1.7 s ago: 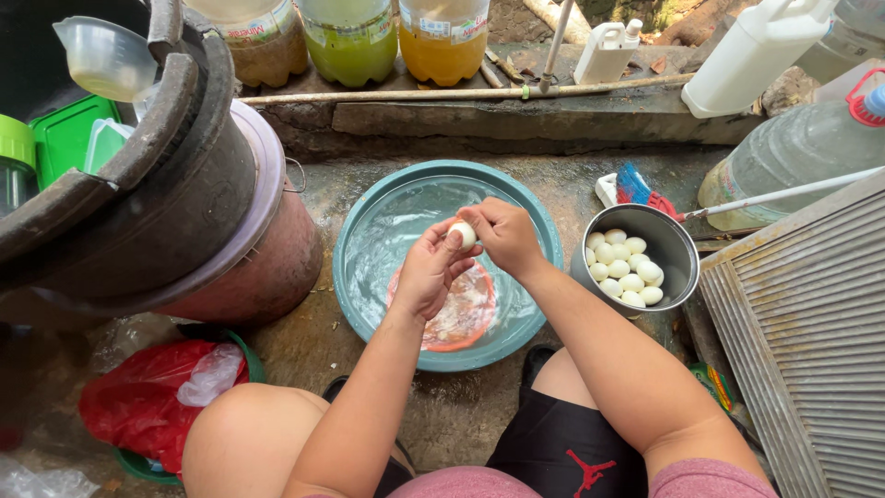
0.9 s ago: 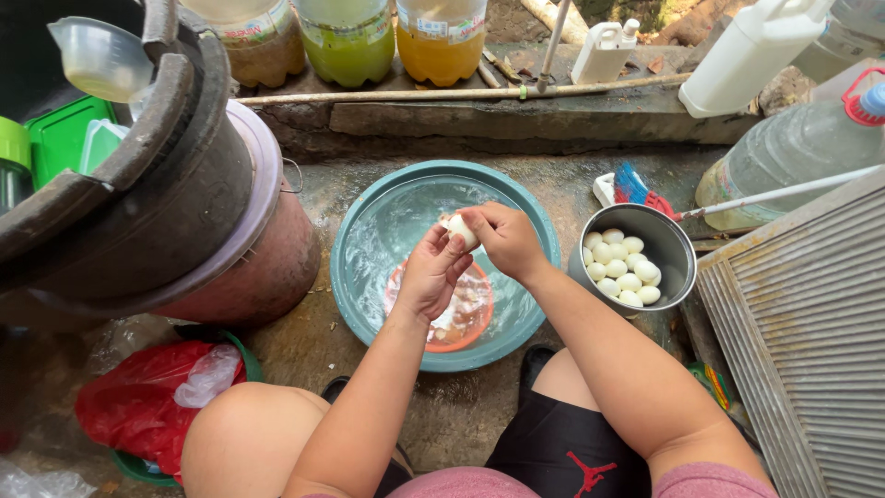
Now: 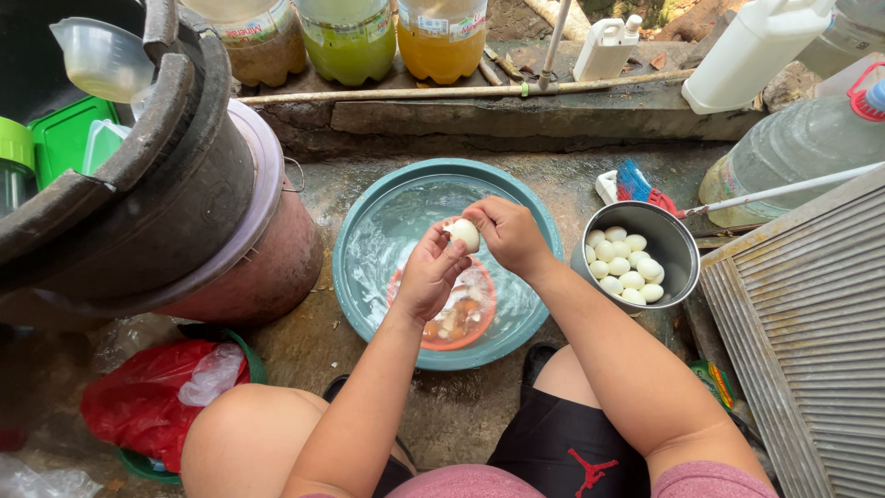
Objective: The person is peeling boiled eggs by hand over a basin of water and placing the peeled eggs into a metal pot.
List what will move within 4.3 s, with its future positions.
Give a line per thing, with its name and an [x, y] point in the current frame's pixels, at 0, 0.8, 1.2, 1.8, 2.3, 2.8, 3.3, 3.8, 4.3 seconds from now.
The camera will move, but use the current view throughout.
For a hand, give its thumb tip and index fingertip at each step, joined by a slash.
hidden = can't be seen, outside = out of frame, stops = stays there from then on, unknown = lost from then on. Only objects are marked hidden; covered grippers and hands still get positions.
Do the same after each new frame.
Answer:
peeled white boiled egg: [463, 235] [447, 243] [453, 252] [440, 286] [431, 308] [452, 230] [458, 240] [457, 235] [641, 262]
left hand: [459, 241]/[460, 220] [417, 223]/[455, 217] [430, 231]/[454, 236] [435, 322]/[434, 311] [436, 285]/[442, 282] [458, 245]/[455, 215] [465, 256]/[464, 222] [451, 226]/[454, 223] [448, 291]/[434, 277]
right hand: [470, 213]/[468, 215] [464, 226]/[458, 213] [467, 218]/[467, 216] [467, 321]/[465, 319] [432, 282]/[421, 270] [481, 235]/[471, 217] [479, 245]/[477, 237] [468, 268]/[467, 210] [630, 279]/[640, 253]

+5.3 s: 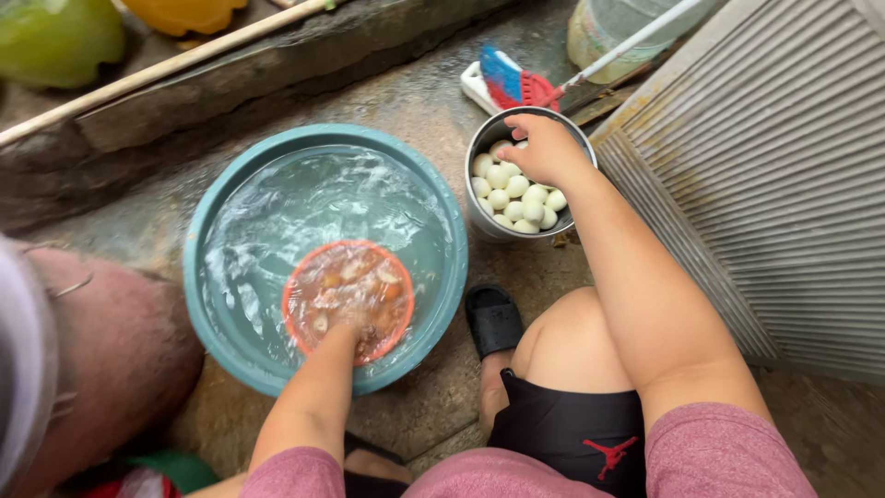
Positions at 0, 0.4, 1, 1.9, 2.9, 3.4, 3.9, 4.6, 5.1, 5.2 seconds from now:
boiled egg: hidden hidden [296, 293] [325, 272] [347, 272] [338, 270] [317, 277] [334, 274] stops
brown boiled egg: hidden [327, 260] [309, 230] [310, 295] [339, 279] [324, 304] [304, 319] [328, 275] [311, 301] [317, 291]
left hand: [379, 325]/[366, 299] [358, 273]/[326, 254] [269, 283]/[290, 271] [291, 254]/[323, 240] [297, 248]/[336, 231] [311, 242]/[339, 229] [287, 250]/[313, 242] [308, 260]/[320, 226] [291, 254]/[320, 235] [294, 248]/[318, 233]
right hand: [500, 155]/[507, 121] [359, 201]/[343, 192] [307, 258]/[306, 205] [313, 315]/[277, 298] [323, 301]/[305, 255] [318, 321]/[289, 288] [313, 345]/[274, 323] [319, 300]/[298, 249] [314, 321]/[280, 284] [313, 316]/[284, 272]

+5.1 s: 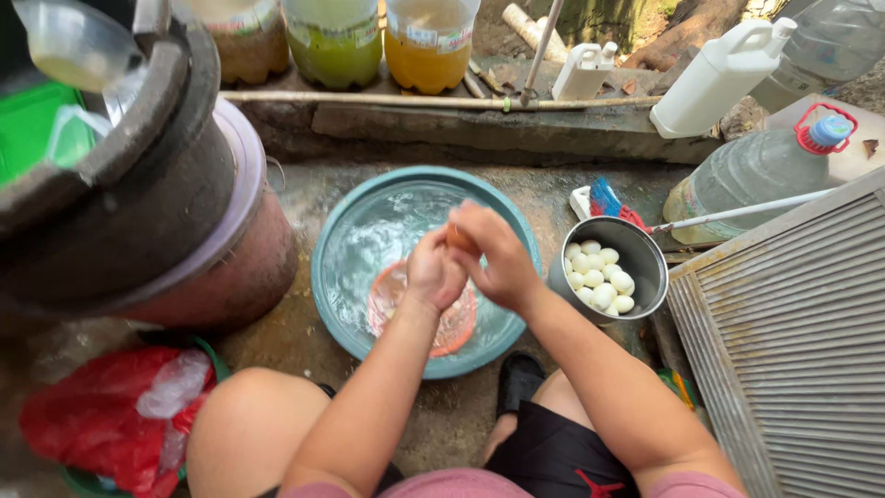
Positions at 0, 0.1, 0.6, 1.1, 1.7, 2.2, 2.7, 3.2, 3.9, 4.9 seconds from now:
boiled egg: [460, 243] [459, 243] [456, 242] [450, 246] [460, 237] [469, 229] [474, 232] [469, 230] [467, 229] [455, 237]
brown boiled egg: [462, 238] [472, 231] [476, 237] [462, 233] [466, 236] [510, 246] [512, 239] hidden hidden [508, 237]
left hand: [441, 221]/[465, 217] [444, 219]/[464, 216] [443, 221]/[464, 213] [432, 221]/[456, 222] [444, 225]/[473, 219] [457, 229]/[464, 209] [473, 240]/[474, 215] [462, 233]/[465, 214] [460, 232]/[460, 225] [440, 227]/[462, 213]
right hand: [454, 254]/[453, 218] [458, 248]/[462, 210] [461, 250]/[466, 210] [458, 250]/[461, 210] [454, 251]/[458, 217] [500, 224]/[493, 211] [487, 235]/[482, 222] [495, 240]/[497, 242] [478, 227]/[465, 228] [510, 200]/[498, 211]

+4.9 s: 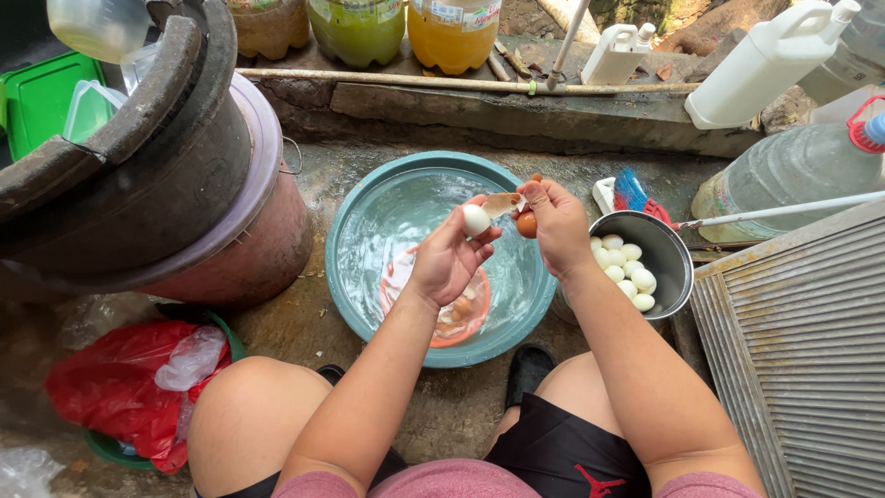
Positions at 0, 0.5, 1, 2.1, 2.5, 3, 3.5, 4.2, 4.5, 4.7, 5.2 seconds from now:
boiled egg: [473, 220] [464, 237] [443, 225] [463, 229] [464, 231] [457, 230] [463, 232] hidden hidden hidden [486, 257]
left hand: [458, 209]/[482, 195] [471, 238]/[473, 213] [439, 224]/[438, 193] [464, 232]/[461, 214] [459, 232]/[464, 213] [467, 244]/[458, 216] [467, 237]/[460, 220] [427, 267]/[425, 262] [425, 325]/[420, 320] [429, 327]/[428, 316] [464, 232]/[495, 244]
right hand: [532, 185]/[519, 196] [551, 178]/[535, 186] [468, 235]/[465, 228] [476, 214]/[477, 214] [490, 201]/[488, 202] [499, 194]/[495, 200] [509, 188]/[504, 195] [490, 212]/[487, 220] [468, 289]/[475, 274] [478, 301]/[494, 296] [496, 275]/[495, 236]

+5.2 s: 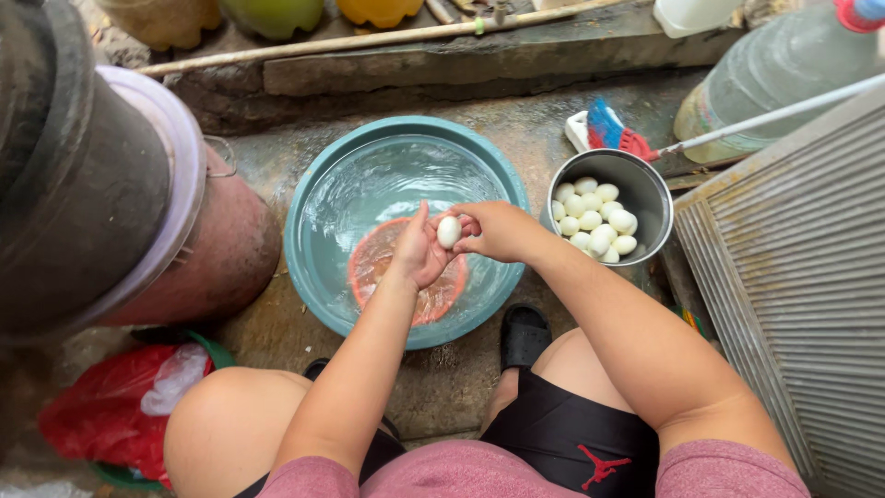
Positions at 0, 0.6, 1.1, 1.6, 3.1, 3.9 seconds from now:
boiled egg: [449, 231] [474, 229] [472, 212] [586, 179] hidden hidden
brown boiled egg: hidden hidden [505, 237] [605, 210] [423, 173] [410, 200]
brown boiled egg: hidden hidden hidden hidden [399, 198] [412, 221]
left hand: [421, 208]/[456, 216] [471, 222]/[479, 214] [445, 208]/[454, 208] [416, 297]/[408, 292] [376, 195]/[399, 181] [392, 200]/[419, 194]
right hand: [457, 253]/[451, 210] [473, 246]/[465, 217] [481, 202]/[469, 215] [586, 180]/[583, 188] [417, 195]/[418, 152] [398, 233]/[388, 206]

